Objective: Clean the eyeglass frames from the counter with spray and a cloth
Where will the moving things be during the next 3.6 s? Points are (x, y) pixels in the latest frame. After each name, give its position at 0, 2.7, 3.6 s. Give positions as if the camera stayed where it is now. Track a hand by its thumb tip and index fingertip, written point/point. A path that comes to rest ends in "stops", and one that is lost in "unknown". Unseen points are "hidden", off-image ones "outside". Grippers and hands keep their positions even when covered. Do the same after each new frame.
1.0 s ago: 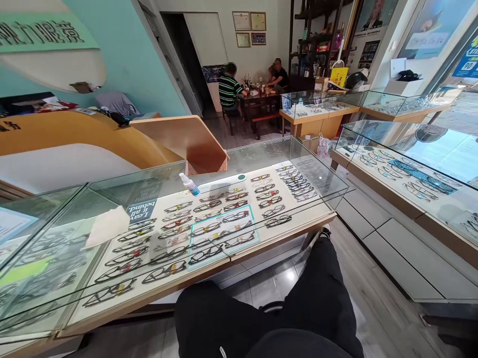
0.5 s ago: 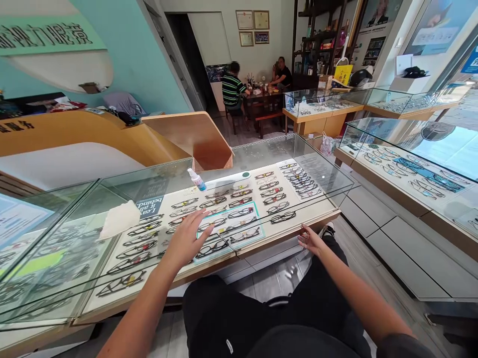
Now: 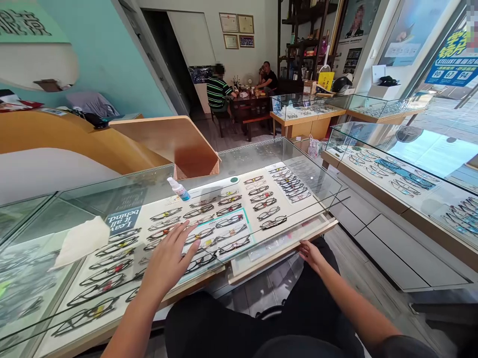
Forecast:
white drawer with wooden front: (281, 251) (286, 264) (286, 264)
thin-rimmed eyeglasses with red tag: (301, 197) (297, 219) (289, 186)
left hand: (198, 241)/(197, 226) (181, 229)/(181, 224) (175, 232)/(175, 224)
right hand: (300, 238)/(299, 242) (305, 227)/(304, 231) (295, 182)/(293, 185)

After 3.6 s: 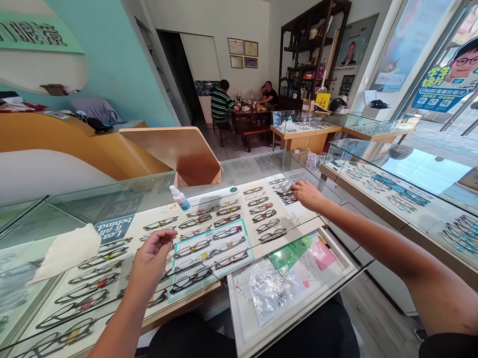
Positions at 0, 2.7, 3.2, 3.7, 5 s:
dark-rimmed eyeglasses: hidden (284, 255) (284, 215) (283, 186) hidden
left hand: (175, 243)/(174, 234) (177, 239)/(177, 236) (173, 240)/(177, 237) (184, 238)/(178, 235) (184, 234)/(177, 235)
right hand: (297, 195)/(294, 197) (303, 271)/(290, 262) unknown

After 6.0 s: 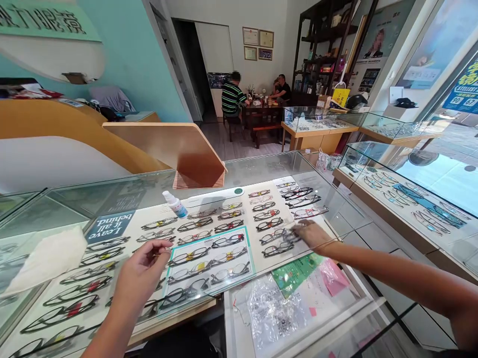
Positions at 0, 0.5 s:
black eyeglasses: (291, 235) (284, 193)
right hand: (293, 242)/(290, 239) (294, 197)/(283, 198)

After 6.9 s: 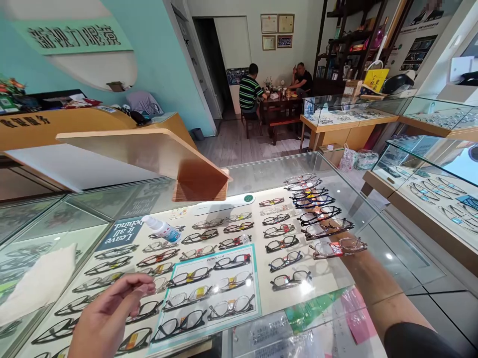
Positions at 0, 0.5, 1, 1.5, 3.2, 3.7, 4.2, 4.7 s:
dark eyeglasses with yellow tag: hidden hidden outside (296, 167) (297, 172) stops
left hand: (149, 285)/(148, 284) (144, 293)/(149, 285) (143, 292)/(152, 285) (145, 294)/(150, 290) (240, 250)/(237, 248) (126, 296)/(122, 296) (111, 291)/(107, 294) (116, 292)/(109, 300)

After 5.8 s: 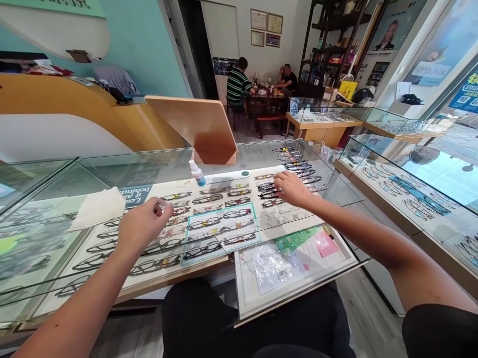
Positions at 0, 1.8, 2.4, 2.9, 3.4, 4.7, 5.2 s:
dark eyeglasses with red tags: hidden (273, 235) (264, 174) (265, 175) (264, 177) (268, 176) (268, 176)
left hand: (171, 206)/(164, 212) (173, 206)/(166, 206) (171, 206)/(165, 207) (171, 206)/(164, 206) (171, 206)/(165, 207) (174, 205)/(158, 194) (176, 205)/(160, 193)
right hand: (278, 192)/(276, 189) (281, 242)/(278, 243) (271, 174)/(268, 175) (268, 177)/(267, 173) (270, 178)/(271, 177) unknown

